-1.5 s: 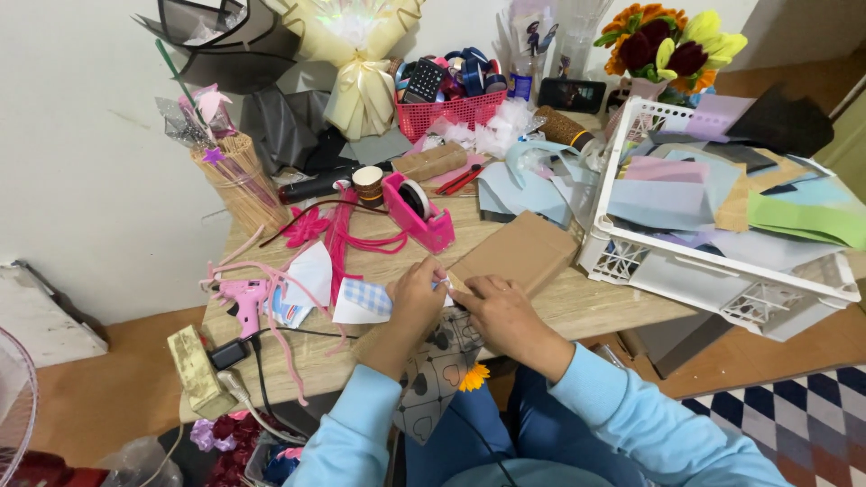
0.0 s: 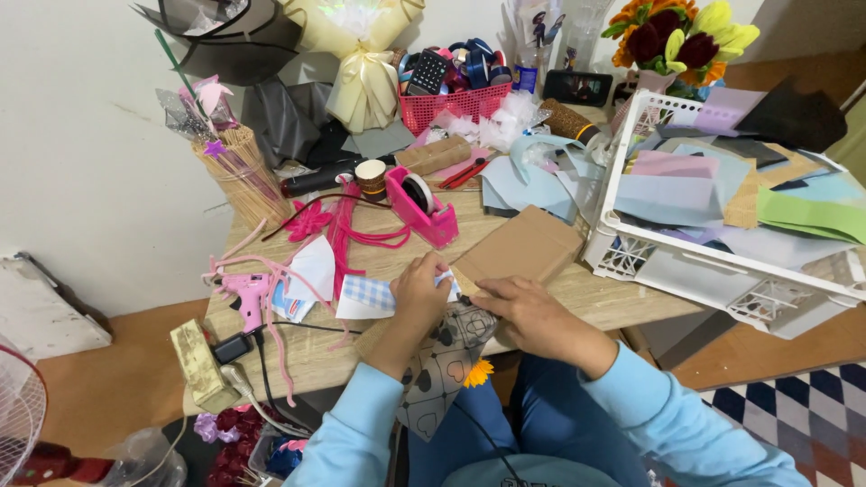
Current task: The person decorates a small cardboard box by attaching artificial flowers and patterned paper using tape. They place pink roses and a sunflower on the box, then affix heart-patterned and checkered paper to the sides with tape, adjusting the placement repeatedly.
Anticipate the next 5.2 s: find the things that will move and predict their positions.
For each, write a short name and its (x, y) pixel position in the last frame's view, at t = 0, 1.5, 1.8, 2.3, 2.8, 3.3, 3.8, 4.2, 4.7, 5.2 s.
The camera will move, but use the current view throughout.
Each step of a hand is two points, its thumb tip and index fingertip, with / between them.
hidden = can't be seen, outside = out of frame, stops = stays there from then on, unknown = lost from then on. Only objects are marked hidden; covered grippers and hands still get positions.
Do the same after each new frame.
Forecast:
cardboard box decorated with flowers and paper: (503, 260) (522, 269) (530, 270) (539, 269) (550, 273) (522, 267) (426, 268) (420, 241) (423, 250) (498, 260)
blue checkered paper strip: (376, 296) (395, 296) (409, 297) (417, 309) (417, 315) (403, 178) (284, 125) (305, 108) (255, 139) (377, 250)
left hand: (448, 279)/(444, 271) (319, 287)/(331, 274) (332, 294)/(322, 267) (342, 288)/(331, 260) (345, 291)/(341, 279) (375, 296)/(355, 274) (440, 282)/(381, 234) (428, 253)/(362, 217) (421, 264)/(346, 230) (461, 376)/(462, 359)
right hand: (507, 323)/(473, 300) (512, 350)/(457, 271) (517, 351)/(475, 276) (512, 337)/(483, 292) (500, 344)/(495, 307) (475, 319)/(490, 209) (476, 250)/(462, 221) (453, 243)/(478, 185) (451, 254)/(466, 195) (450, 299)/(439, 288)

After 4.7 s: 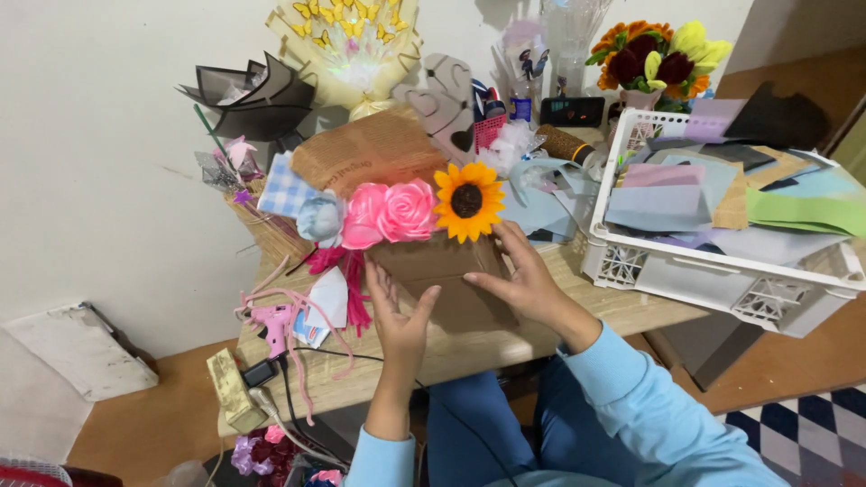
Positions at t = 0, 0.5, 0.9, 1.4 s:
cardboard box decorated with flowers and paper: (441, 275) (514, 279) stops
blue checkered paper strip: (286, 187) (397, 277) (407, 283) (412, 279)
left hand: (440, 288)/(369, 261) (487, 396)/(487, 380) (486, 396)/(490, 384) (460, 388)/(467, 379)
right hand: (467, 276)/(477, 220) (470, 320)/(459, 310) (487, 325)/(460, 319) (591, 271)/(585, 258)

